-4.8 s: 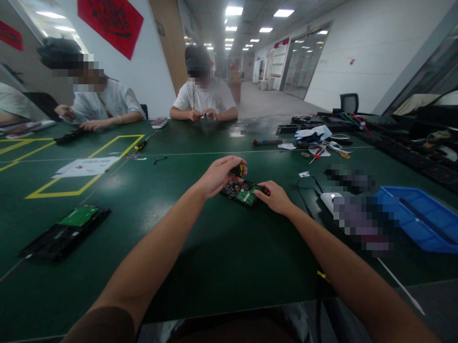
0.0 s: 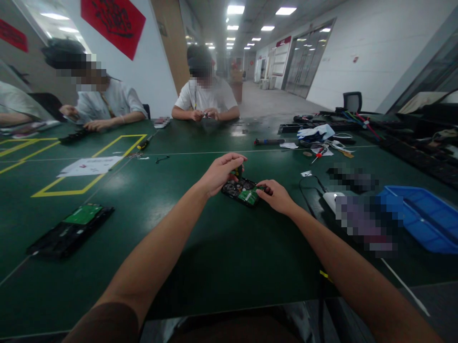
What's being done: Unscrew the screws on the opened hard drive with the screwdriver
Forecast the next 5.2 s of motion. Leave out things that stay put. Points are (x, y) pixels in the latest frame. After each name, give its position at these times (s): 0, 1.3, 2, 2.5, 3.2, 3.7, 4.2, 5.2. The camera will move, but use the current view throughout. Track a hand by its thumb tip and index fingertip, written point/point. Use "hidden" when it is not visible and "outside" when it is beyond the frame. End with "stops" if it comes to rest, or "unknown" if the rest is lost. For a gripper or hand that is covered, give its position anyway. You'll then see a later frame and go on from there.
right hand: (258, 191)/(257, 187) (258, 191)/(257, 187) (280, 183)/(294, 169) (292, 179)/(309, 172) (264, 193)/(261, 187) (262, 197)/(257, 192) (261, 197)/(257, 192) (260, 200)/(257, 192)

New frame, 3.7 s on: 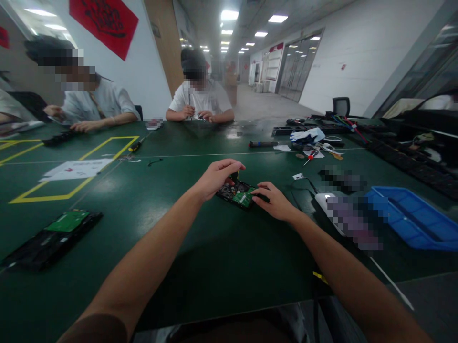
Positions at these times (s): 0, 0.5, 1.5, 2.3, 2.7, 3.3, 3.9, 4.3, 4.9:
left hand: (241, 164)/(244, 170) (239, 163)/(237, 166) (237, 160)/(239, 166) (236, 164)/(238, 165) (234, 164)/(238, 163) (239, 164)/(239, 169) stops

